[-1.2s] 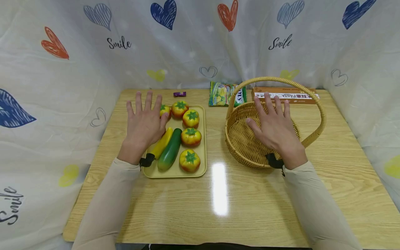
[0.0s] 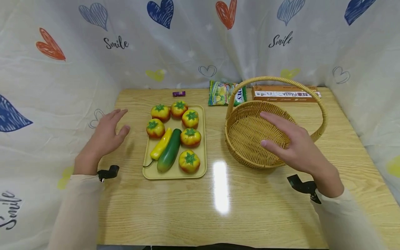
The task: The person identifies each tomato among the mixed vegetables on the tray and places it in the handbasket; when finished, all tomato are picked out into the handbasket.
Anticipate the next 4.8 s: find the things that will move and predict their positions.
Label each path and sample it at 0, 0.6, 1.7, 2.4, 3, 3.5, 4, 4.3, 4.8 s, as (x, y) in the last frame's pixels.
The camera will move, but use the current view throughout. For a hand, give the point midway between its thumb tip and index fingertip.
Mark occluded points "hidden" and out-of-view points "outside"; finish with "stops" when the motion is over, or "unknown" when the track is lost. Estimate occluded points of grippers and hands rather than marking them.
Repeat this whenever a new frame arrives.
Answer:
yellow-red tomato: (191, 138) (191, 138) (191, 137) (189, 133) (228, 121) (240, 126) (240, 133) (232, 129) (232, 129)
left hand: (127, 118) (147, 122) stops
right hand: (259, 129) (211, 138) (188, 134) (187, 132) (230, 121) (242, 125) (243, 126) (234, 131) (205, 151)

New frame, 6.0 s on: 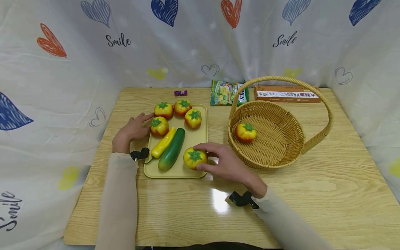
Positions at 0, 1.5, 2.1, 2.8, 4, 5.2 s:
yellow-red tomato: (195, 158) (251, 142) (241, 126) stops
yellow-red tomato: (193, 118) (193, 118) (193, 118) (194, 117) (218, 129) (253, 148)
right hand: (195, 159) (245, 134) (200, 118) (192, 112) (218, 128) (252, 149)

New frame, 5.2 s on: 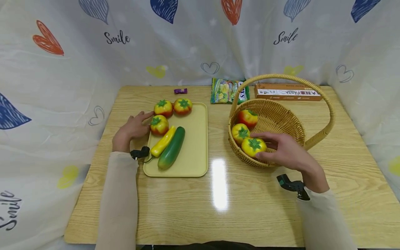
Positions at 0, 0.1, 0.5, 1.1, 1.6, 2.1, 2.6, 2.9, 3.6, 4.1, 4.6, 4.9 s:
yellow-red tomato: (182, 106) (182, 106) (182, 106) (182, 106) (182, 106) (183, 106) (184, 106) (184, 108) (228, 133) (275, 145) (267, 152) (257, 147)
right hand: (252, 147) (249, 145) (247, 140) (207, 122) (176, 99) (178, 100) (181, 103) (181, 105) (227, 131) (273, 143) (264, 150) (253, 147)

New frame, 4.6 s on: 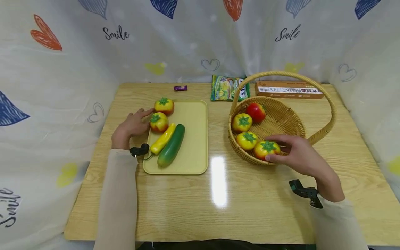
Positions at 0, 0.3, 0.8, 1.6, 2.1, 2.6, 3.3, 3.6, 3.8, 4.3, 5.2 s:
yellow-red tomato: (267, 150) (257, 146) (258, 145) (251, 143) stops
yellow-red tomato: (164, 106) (164, 106) (164, 106) (164, 106) (164, 106) (164, 106) (163, 106) (184, 120) (216, 132) (273, 145) (250, 143)
right hand: (264, 149) (254, 145) (249, 138) (192, 119) (166, 104) (162, 101) (163, 104) (186, 117) (216, 130) (272, 145) (249, 143)

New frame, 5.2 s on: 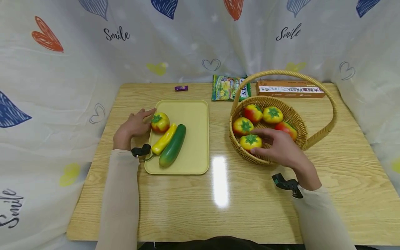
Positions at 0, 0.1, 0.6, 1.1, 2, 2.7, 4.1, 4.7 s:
yellow-red tomato: (160, 123) (160, 123) (160, 123) (160, 123) (160, 120) (158, 119) (270, 127) (264, 130)
right hand: (250, 143) (251, 141) (239, 132) (192, 123) (157, 118) (155, 118) (268, 125) (266, 127)

